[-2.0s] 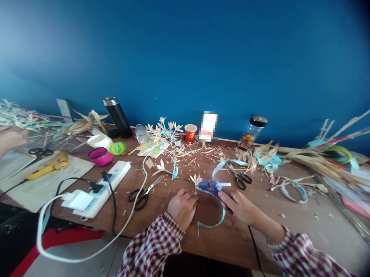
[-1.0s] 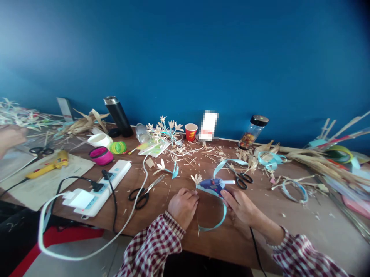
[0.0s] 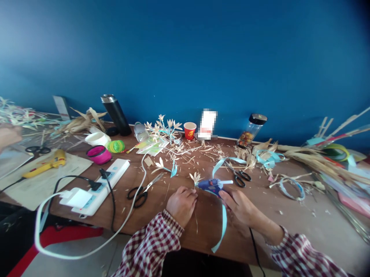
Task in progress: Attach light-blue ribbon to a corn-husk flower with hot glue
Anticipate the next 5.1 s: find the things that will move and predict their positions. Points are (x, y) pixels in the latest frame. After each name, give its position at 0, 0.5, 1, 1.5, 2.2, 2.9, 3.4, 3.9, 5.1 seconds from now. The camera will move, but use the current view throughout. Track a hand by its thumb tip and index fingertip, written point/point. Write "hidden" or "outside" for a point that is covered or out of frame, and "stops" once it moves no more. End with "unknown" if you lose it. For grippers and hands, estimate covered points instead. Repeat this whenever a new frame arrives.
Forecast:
blue hot glue gun: (213, 186) (216, 186) (214, 183) (216, 185) (217, 184) (215, 184) (217, 183) (215, 187) (295, 189)
right hand: (222, 191)/(224, 201) (223, 191)/(228, 204) (222, 188)/(226, 200) (223, 189)/(228, 201) (224, 189)/(228, 201) (223, 190)/(227, 200) (223, 189)/(227, 201) (224, 192)/(229, 205) (306, 199)/(312, 195)

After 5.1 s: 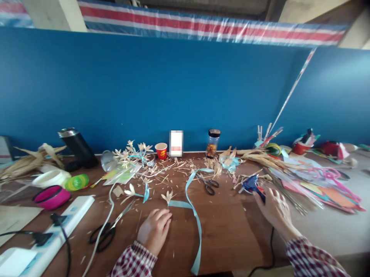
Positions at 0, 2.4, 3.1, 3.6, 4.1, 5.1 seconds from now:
corn-husk flower on a thin stem: (168, 198) (170, 197) (178, 182) stops
short light-blue ribbon strip: (181, 205) (174, 204) (188, 204) (190, 209) (190, 207) (181, 201)
left hand: (167, 217)/(172, 214) (167, 201)/(169, 202) (178, 184)/(176, 187) (180, 186)/(178, 185) (181, 187)/(177, 190) (180, 188)/(177, 190)
right hand: (257, 192)/(262, 187) (182, 201)/(179, 201) (185, 191)/(180, 190) (185, 193)/(179, 193) (187, 190)/(179, 191) (185, 186)/(182, 194)

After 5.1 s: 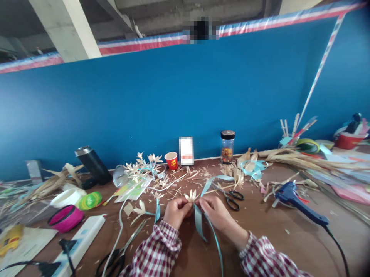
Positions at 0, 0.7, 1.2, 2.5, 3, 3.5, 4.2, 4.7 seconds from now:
corn-husk flower on a thin stem: (191, 198) (194, 198) (195, 200) (199, 197) (198, 197) (197, 201) stops
short light-blue ribbon strip: (198, 220) (200, 221) (202, 223) (199, 227) (197, 228) (199, 223) stops
left hand: (195, 203)/(192, 206) (197, 204)/(195, 208) (198, 205)/(196, 209) (202, 209)/(197, 214) (202, 209)/(198, 211) (202, 208)/(198, 210) (202, 208)/(200, 213) (202, 210)/(200, 215)
right hand: (201, 201)/(199, 210) (196, 203)/(198, 208) (197, 204)/(197, 208) (198, 198)/(201, 205) (198, 197)/(201, 202) (198, 200)/(203, 206) (197, 202)/(202, 206) (196, 203)/(203, 209)

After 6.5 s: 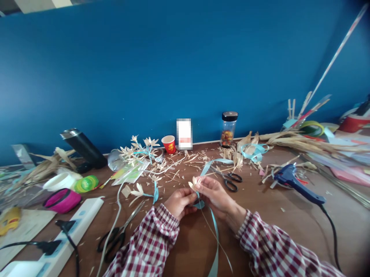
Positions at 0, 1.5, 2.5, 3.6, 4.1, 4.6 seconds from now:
corn-husk flower on a thin stem: (195, 185) (195, 184) (194, 182) (189, 177) (187, 178) (183, 178)
short light-blue ribbon strip: (199, 202) (200, 199) (200, 198) (195, 183) (199, 187) (195, 188)
left hand: (201, 193)/(198, 195) (200, 189)/(197, 195) (197, 186)/(197, 194) (191, 183)/(190, 181) (192, 183)/(189, 182) (188, 183)/(186, 182)

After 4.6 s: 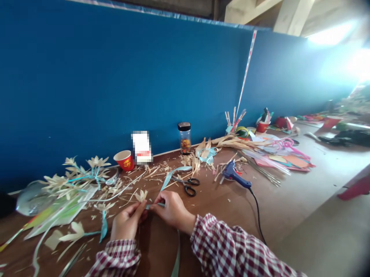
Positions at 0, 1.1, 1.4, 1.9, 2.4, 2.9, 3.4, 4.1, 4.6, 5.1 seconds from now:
right hand: (151, 207)/(155, 206) (152, 208)/(155, 209) (151, 207)/(155, 209) (153, 207)/(156, 209) (154, 205)/(156, 207) (154, 205)/(155, 207) (155, 210)/(154, 207) (175, 181)/(174, 186) (173, 184)/(174, 186) (171, 185)/(174, 186)

